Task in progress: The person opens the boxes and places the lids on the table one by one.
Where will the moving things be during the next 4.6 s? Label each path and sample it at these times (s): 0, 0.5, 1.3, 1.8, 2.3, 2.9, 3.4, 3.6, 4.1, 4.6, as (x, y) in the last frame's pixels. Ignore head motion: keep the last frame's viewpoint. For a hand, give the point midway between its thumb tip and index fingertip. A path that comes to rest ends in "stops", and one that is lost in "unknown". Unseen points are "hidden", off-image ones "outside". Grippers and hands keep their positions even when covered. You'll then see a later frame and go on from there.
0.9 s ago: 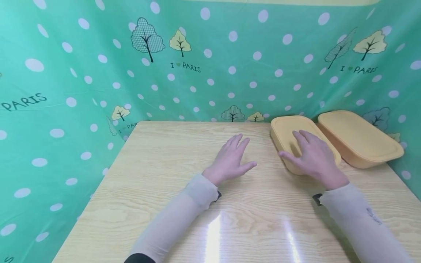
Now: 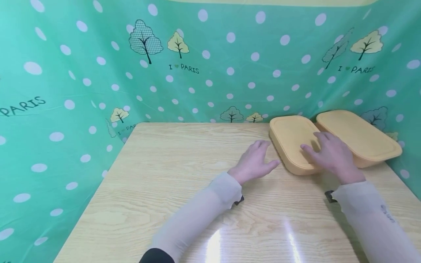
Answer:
left hand: (274, 151) (279, 151) (288, 152) (288, 153) (289, 154) (287, 154) (285, 154) (283, 152) (279, 150) (277, 151)
right hand: (309, 140) (315, 141) (328, 141) (331, 145) (331, 144) (330, 144) (328, 145) (328, 145) (325, 145) (323, 144)

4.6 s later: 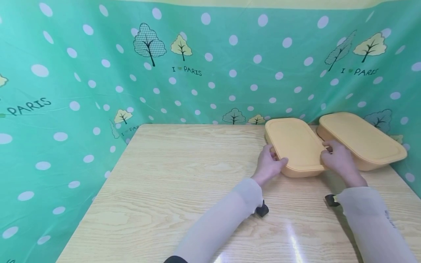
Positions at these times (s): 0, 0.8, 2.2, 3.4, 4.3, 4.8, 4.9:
smaller yellow lidded plastic box: (295, 147) (293, 147) (288, 148) (286, 148) (281, 148) (277, 147) (277, 147)
left hand: (279, 152) (276, 153) (270, 154) (268, 153) (262, 152) (258, 152) (257, 153)
right hand: (325, 147) (323, 148) (318, 148) (315, 148) (309, 148) (304, 148) (303, 148)

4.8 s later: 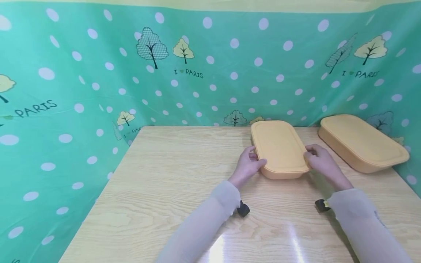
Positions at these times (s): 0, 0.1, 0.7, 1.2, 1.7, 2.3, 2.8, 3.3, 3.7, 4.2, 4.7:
smaller yellow lidded plastic box: (278, 149) (278, 149) (276, 149) (275, 149) (272, 149) (268, 149) (265, 148) (265, 148) (262, 148) (258, 148) (255, 148)
left hand: (259, 154) (258, 154) (257, 154) (255, 154) (252, 154) (248, 154) (245, 154) (245, 154) (242, 154) (238, 154) (235, 153)
right hand: (305, 150) (304, 150) (302, 150) (301, 150) (298, 151) (293, 151) (290, 151) (290, 150) (287, 150) (283, 150) (280, 150)

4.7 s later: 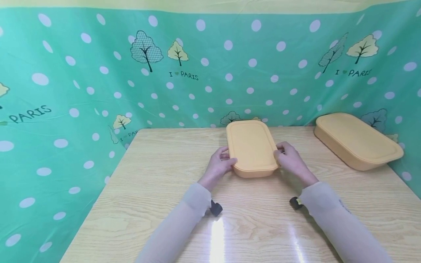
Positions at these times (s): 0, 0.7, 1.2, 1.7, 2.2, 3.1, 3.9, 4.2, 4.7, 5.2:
smaller yellow lidded plastic box: (251, 148) (247, 147) (244, 148) (240, 147) (237, 148) (230, 148) (225, 148) (222, 148) (218, 149) (215, 149)
left hand: (231, 154) (226, 153) (223, 153) (219, 153) (216, 153) (209, 153) (203, 154) (200, 154) (196, 155) (193, 155)
right hand: (275, 149) (270, 149) (267, 149) (263, 149) (259, 149) (252, 148) (245, 148) (242, 149) (239, 149) (235, 149)

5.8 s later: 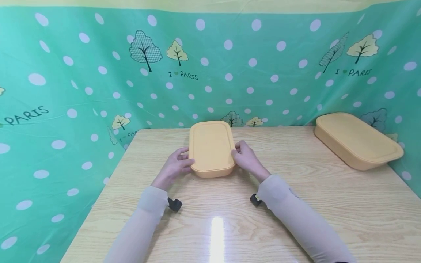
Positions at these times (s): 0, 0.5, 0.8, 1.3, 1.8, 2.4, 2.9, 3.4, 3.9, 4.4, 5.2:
smaller yellow lidded plastic box: (212, 149) (209, 149) (208, 149) (205, 148) (202, 148) stops
left hand: (189, 155) (187, 155) (185, 155) (182, 154) (179, 154) (177, 154) (176, 151) stops
right hand: (231, 149) (228, 149) (227, 149) (224, 149) (222, 148) (220, 148) stops

